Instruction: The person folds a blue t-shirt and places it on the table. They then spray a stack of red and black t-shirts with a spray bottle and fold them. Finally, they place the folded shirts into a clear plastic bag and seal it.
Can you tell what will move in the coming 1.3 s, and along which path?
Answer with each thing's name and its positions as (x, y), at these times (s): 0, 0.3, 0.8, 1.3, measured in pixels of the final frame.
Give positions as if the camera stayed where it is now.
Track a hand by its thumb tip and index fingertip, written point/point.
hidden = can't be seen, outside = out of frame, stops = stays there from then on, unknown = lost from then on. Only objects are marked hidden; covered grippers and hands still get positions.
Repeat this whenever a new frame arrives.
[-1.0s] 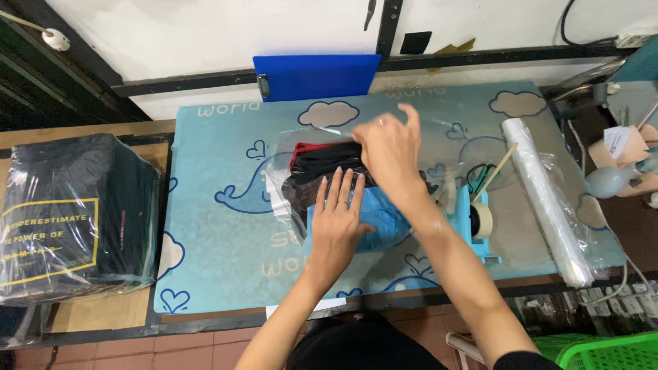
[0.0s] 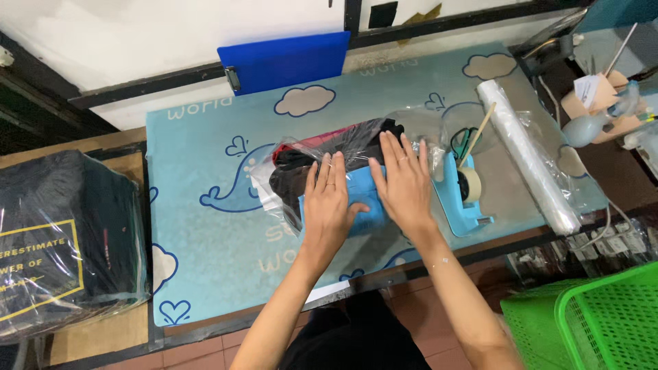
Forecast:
strip of clear tape: hidden hidden (476, 210) (484, 224)
right hand: (369, 166)/(380, 140) (473, 195)/(467, 187) (474, 214)/(481, 207) (480, 235)/(496, 235)

